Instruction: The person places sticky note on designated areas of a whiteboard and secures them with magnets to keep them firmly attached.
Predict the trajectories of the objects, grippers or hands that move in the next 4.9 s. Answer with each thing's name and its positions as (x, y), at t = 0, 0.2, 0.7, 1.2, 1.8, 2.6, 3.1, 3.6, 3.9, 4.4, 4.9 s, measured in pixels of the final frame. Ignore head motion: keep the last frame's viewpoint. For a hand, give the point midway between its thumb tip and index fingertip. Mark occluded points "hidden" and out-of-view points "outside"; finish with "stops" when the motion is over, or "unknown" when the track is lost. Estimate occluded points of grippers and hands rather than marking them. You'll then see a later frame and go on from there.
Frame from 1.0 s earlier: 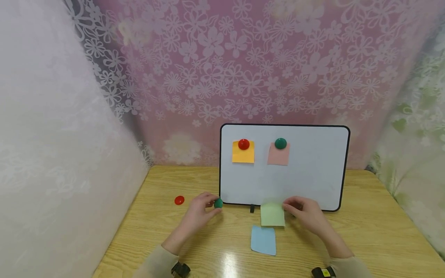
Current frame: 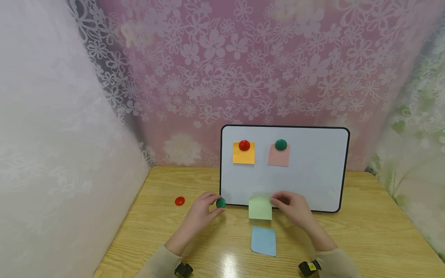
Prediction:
light green sticky note: (260, 208) (259, 207) (255, 205) (251, 202) (247, 199) (244, 195) (244, 194) (245, 194) (245, 193) stops
round green magnet: (220, 203) (220, 203) (222, 201) (225, 199) (230, 198) (235, 192) (238, 188) (239, 186) (240, 185) stops
left hand: (228, 204) (228, 204) (229, 202) (232, 201) (238, 199) (242, 193) (244, 188) (245, 186) (246, 185) stops
right hand: (275, 199) (273, 198) (270, 196) (266, 194) (261, 191) (257, 187) (256, 186) stops

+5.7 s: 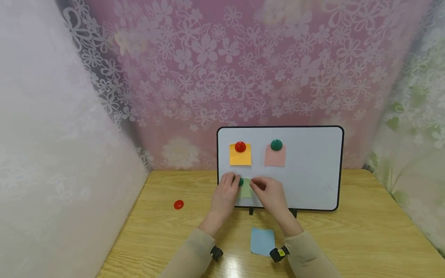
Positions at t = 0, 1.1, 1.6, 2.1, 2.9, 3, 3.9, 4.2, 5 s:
left hand: (244, 182) (242, 194) (239, 199) (236, 204) (230, 208) (228, 208) (208, 209) (205, 211) (185, 207)
right hand: (255, 182) (258, 196) (259, 202) (258, 206) (257, 213) (257, 214) (262, 216) (265, 217) (275, 224)

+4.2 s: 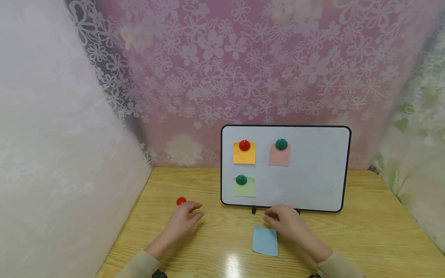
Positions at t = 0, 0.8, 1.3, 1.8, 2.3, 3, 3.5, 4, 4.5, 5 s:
left hand: (208, 208) (188, 205) stops
right hand: (268, 216) (278, 223) (277, 231) stops

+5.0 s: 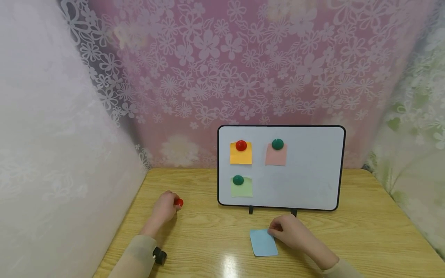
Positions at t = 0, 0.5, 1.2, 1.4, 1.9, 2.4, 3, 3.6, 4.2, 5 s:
blue sticky note: (264, 243) (264, 243) (264, 243) (265, 242) (264, 238) (264, 234) (264, 231) (266, 228) (268, 223) (269, 216)
round red magnet: (179, 202) (179, 203) (180, 203) (180, 203) (183, 204) (185, 204) (188, 205) (194, 207) (203, 209) (219, 207)
left hand: (185, 203) (185, 203) (186, 202) (187, 203) (189, 204) (191, 204) (195, 204) (201, 207) (209, 209) (225, 209)
right hand: (273, 232) (273, 232) (273, 232) (273, 231) (273, 226) (273, 222) (274, 220) (276, 217) (279, 214) (282, 207)

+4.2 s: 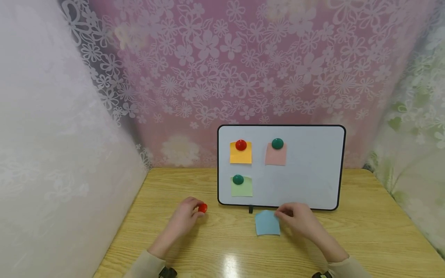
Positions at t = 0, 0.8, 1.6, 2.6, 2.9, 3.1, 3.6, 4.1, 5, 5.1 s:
blue sticky note: (268, 222) (269, 215) (272, 210) (272, 204) (273, 201) (274, 200) (275, 198) (276, 198) (277, 194) (277, 194)
round red magnet: (203, 208) (219, 207) (236, 205) (251, 206) (257, 203) (262, 202) (270, 196) (274, 190) (277, 184) (277, 184)
left hand: (209, 209) (225, 208) (242, 206) (258, 206) (263, 204) (266, 202) (274, 195) (278, 189) (276, 181) (276, 181)
right hand: (279, 214) (282, 207) (285, 202) (286, 197) (286, 194) (287, 193) (286, 190) (286, 187) stops

